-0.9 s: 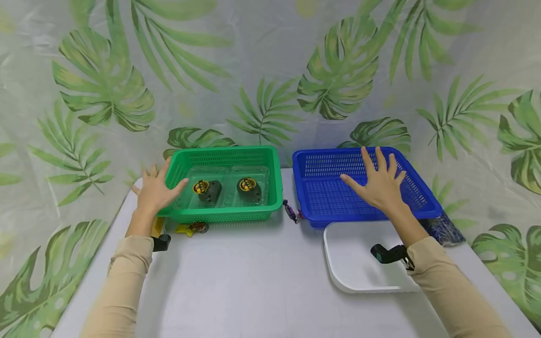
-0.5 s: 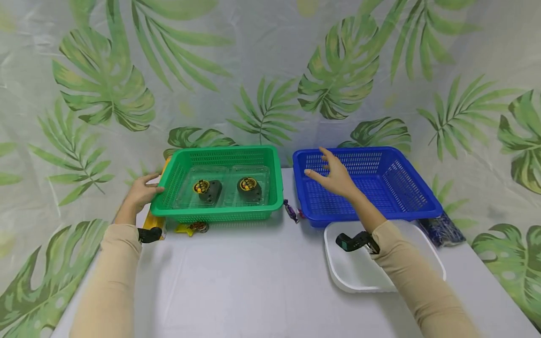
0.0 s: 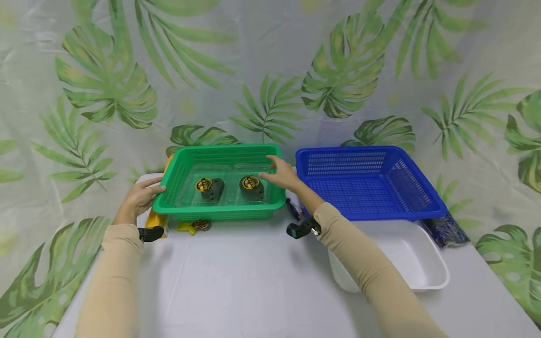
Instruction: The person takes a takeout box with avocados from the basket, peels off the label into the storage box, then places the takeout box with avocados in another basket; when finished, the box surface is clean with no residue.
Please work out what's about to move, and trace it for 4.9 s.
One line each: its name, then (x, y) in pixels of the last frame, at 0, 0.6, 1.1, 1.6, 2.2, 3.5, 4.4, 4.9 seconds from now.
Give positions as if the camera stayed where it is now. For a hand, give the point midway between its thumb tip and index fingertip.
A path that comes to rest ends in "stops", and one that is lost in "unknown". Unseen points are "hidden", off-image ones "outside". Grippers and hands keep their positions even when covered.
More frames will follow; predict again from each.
clear takeout box with avocado: (251, 186) (250, 186) (245, 181) (241, 177) (241, 222) (242, 260) stops
round yellow and black label: (249, 182) (249, 182) (241, 179) (241, 171) (243, 217) (244, 256) stops
left hand: (170, 182) (170, 181) (170, 181) (170, 182) (170, 181) (167, 185) (232, 239) (232, 240)
right hand: (267, 165) (259, 176) (262, 167) (268, 163) (270, 205) (269, 243) (269, 239) (245, 243)

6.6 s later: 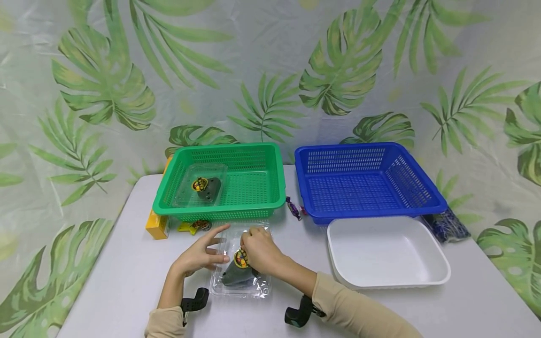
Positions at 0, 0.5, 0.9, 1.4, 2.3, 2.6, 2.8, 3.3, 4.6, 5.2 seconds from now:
clear takeout box with avocado: (241, 260) (241, 260) (241, 260) (241, 259) (241, 259) (241, 259) (241, 259) (242, 260) (260, 240) (341, 168)
round yellow and black label: (242, 257) (243, 257) (249, 256) (318, 237) (384, 249) stops
left hand: (233, 239) (233, 239) (234, 239) (234, 240) (232, 240) (229, 243) (229, 242) (228, 244) (239, 252) (323, 180)
right hand: (249, 248) (246, 247) (257, 243) (327, 228) (393, 237) (375, 232) (359, 229) (332, 220) (425, 176) (423, 176)

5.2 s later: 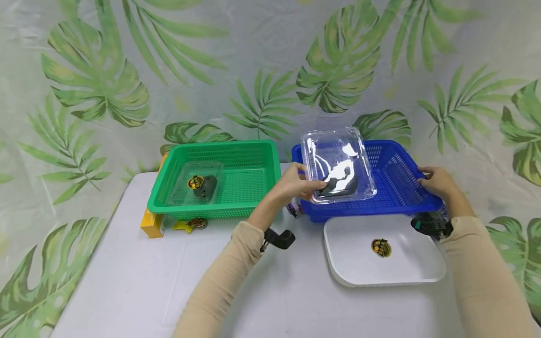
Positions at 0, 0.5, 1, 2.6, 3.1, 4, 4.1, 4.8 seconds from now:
clear takeout box with avocado: (338, 166) (361, 172) (381, 181) stops
clear takeout box with avocado: (195, 183) (195, 183) (195, 183) (195, 183) (195, 183) (195, 182) (197, 183) (210, 173)
round yellow and black label: (195, 182) (195, 182) (195, 182) (195, 182) (195, 182) (194, 179) (195, 182) (212, 168)
left hand: (319, 178) (350, 175) (369, 190) (166, 181) stops

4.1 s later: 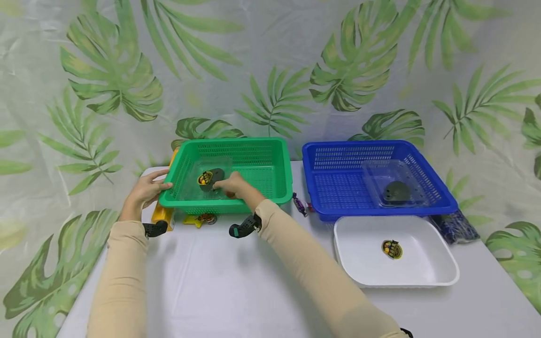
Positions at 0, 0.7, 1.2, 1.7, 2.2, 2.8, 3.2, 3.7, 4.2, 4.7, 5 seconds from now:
clear takeout box with avocado: (208, 179) (222, 169) (234, 207) (246, 251) (256, 250) stops
round yellow and black label: (205, 177) (223, 165) (234, 204) (245, 250) (256, 247) (256, 247) (256, 247) (255, 249) (254, 250) (301, 248) (364, 251)
left hand: (177, 176) (177, 177) (177, 176) (177, 177) (172, 180) (237, 230) (244, 238) stops
right hand: (226, 179) (248, 171) (263, 207) (274, 248) (282, 252) (280, 239) (258, 233) (256, 242) (255, 240) (305, 240) (357, 243)

